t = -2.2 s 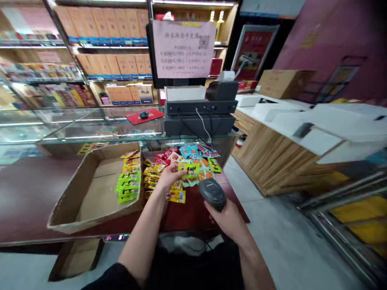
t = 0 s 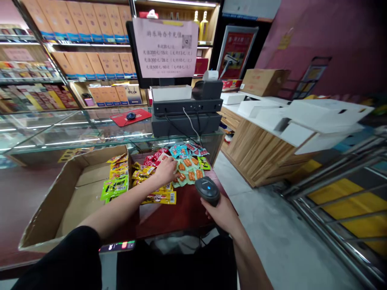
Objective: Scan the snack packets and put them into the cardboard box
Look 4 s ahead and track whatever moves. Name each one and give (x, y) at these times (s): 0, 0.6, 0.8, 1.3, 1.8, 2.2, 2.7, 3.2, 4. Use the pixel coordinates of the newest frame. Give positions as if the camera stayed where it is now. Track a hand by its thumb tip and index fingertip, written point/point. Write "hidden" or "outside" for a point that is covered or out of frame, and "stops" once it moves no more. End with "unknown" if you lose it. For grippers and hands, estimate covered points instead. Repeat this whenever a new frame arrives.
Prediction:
black handheld barcode scanner: (207, 190) (203, 190) (201, 189) (198, 189) (200, 189) (186, 185) (172, 187) (171, 187) (208, 190)
green snack packet: (180, 176) (172, 163) (172, 164) (177, 165) (175, 163) (134, 158) (111, 181) (117, 182) (114, 183)
left hand: (179, 175)/(177, 165) (174, 166)/(174, 163) (175, 165)/(172, 162) (176, 167)/(173, 165) (176, 164)/(171, 161) (133, 158)/(131, 157) (106, 180)/(104, 181) (113, 182)/(108, 178) (188, 173)/(185, 168)
right hand: (201, 199)/(204, 199) (197, 198)/(201, 201) (195, 198)/(198, 200) (192, 198)/(195, 201) (192, 199)/(196, 200) (179, 196)/(184, 198) (166, 198)/(172, 200) (164, 199)/(170, 200) (202, 199)/(205, 200)

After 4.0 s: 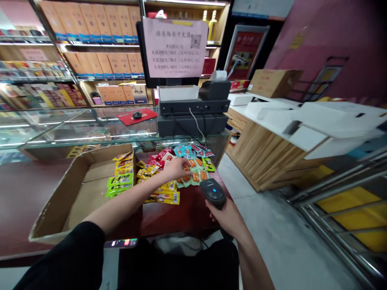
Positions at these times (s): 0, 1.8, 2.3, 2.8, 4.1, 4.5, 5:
black handheld barcode scanner: (213, 193) (197, 192) (196, 189) (181, 188) (200, 188) (213, 193) (210, 193)
green snack packet: (195, 176) (176, 169) (165, 159) (119, 190) hidden (119, 181) (119, 181)
green snack packet: hidden hidden hidden hidden (173, 174) (185, 171) (183, 172)
left hand: (193, 174)/(189, 168) (175, 172)/(173, 167) (160, 161)/(157, 157) (105, 197)/(109, 191) (161, 174)/(159, 170) (182, 177)/(188, 170) (181, 168)/(183, 168)
right hand: (206, 201)/(209, 202) (191, 201)/(194, 202) (189, 199)/(193, 200) (175, 199)/(181, 203) (193, 198)/(197, 200) (207, 201)/(209, 203) (204, 203)/(206, 204)

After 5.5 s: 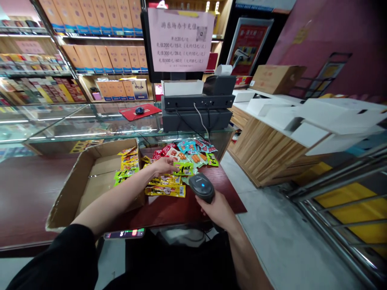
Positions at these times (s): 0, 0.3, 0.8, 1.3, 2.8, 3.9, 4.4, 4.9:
black handheld barcode scanner: (202, 187) (201, 187) (202, 187) (183, 182) (205, 186) (215, 188) stops
green snack packet: (184, 168) (183, 168) (182, 163) (127, 171) (127, 175) stops
green snack packet: (187, 180) (187, 180) (187, 180) (187, 180) (187, 180) (189, 171) (196, 165) (196, 166)
left hand: (183, 171)/(179, 164) (182, 172)/(178, 165) (180, 165)/(177, 160) (119, 175)/(120, 169) (179, 179)/(174, 172) (190, 175)/(195, 172) (195, 164)/(189, 161) (195, 165)/(188, 162)
right hand: (197, 196)/(199, 196) (197, 196)/(198, 197) (197, 196)/(200, 198) (177, 193)/(182, 195) (199, 195)/(202, 198) (209, 197)/(211, 199) stops

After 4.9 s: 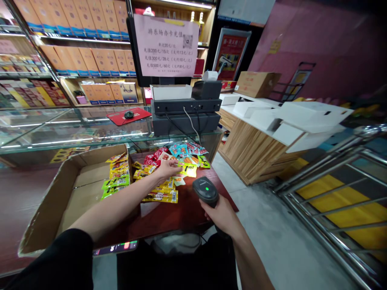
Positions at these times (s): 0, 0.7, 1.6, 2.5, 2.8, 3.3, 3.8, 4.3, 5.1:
black handheld barcode scanner: (206, 191) (192, 187) (170, 188) (198, 188) (215, 193) (209, 193) (197, 187) (197, 185) (185, 183)
green snack packet: (188, 170) (136, 166) (113, 206) stops
green snack packet: (173, 173) (173, 173) (173, 173) (173, 173) (183, 171) (177, 168) (176, 162) (177, 163) (133, 167)
left hand: (187, 169)/(180, 166) (134, 164)/(132, 163) (111, 207)/(105, 205) (161, 177)/(155, 173) (184, 177)/(181, 172) (177, 173)/(177, 168) (178, 163)/(173, 162) (177, 166)/(173, 161) (128, 169)/(129, 164)
right hand: (201, 200)/(203, 202) (186, 198)/(190, 198) (165, 199)/(171, 200) (193, 198)/(196, 200) (209, 202)/(211, 202) (204, 203)/(205, 203) (192, 196)/(195, 198) (192, 194)/(195, 196) (179, 194)/(184, 194)

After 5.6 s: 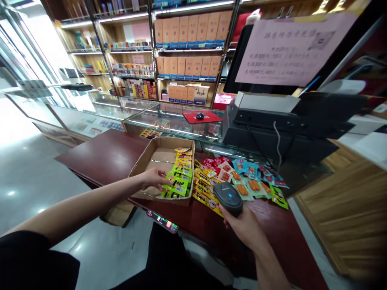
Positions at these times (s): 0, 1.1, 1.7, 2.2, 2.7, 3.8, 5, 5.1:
black handheld barcode scanner: (228, 198) (279, 227) (279, 230) (275, 229) (274, 228) (235, 204) (270, 224) (280, 231)
green snack packet: (242, 191) (242, 191) (236, 193) (238, 181) hidden (181, 174) (179, 171) (179, 171)
left hand: (175, 184)/(171, 181) (241, 204)/(243, 192) (234, 206)/(239, 196) (243, 187)/(241, 182) unknown
right hand: (220, 207)/(224, 210) (267, 234)/(270, 237) (270, 236)/(270, 241) (265, 235)/(265, 237) (263, 235)/(264, 239) (227, 213)/(231, 215) (260, 231)/(262, 236) (268, 238)/(271, 243)

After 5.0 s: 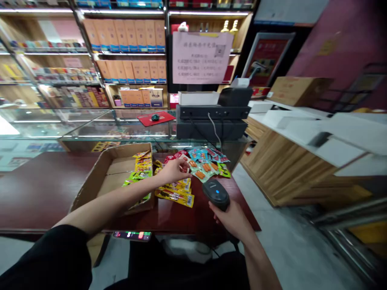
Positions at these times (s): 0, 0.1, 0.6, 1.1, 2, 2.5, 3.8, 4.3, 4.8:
black handheld barcode scanner: (216, 193) (223, 196) (230, 201) (226, 200) (225, 197) (208, 191) (191, 190) (221, 196) (243, 203)
green snack packet: (200, 174) (200, 174) (203, 176) (203, 177) (208, 174) (163, 164) (139, 181) stops
left hand: (192, 176)/(189, 170) (200, 179)/(197, 172) (208, 186)/(202, 175) (208, 169)/(206, 173) (210, 176)/(204, 170) (163, 162)/(161, 161) (131, 164)/(134, 176) (200, 163)/(195, 163) (213, 179)/(212, 170)
right hand: (210, 203)/(213, 205) (216, 205)/(219, 208) (224, 208)/(226, 212) (220, 208)/(222, 211) (219, 207)/(221, 208) (202, 200)/(206, 201) (186, 200)/(190, 200) (216, 204)/(217, 207) (237, 211)/(237, 211)

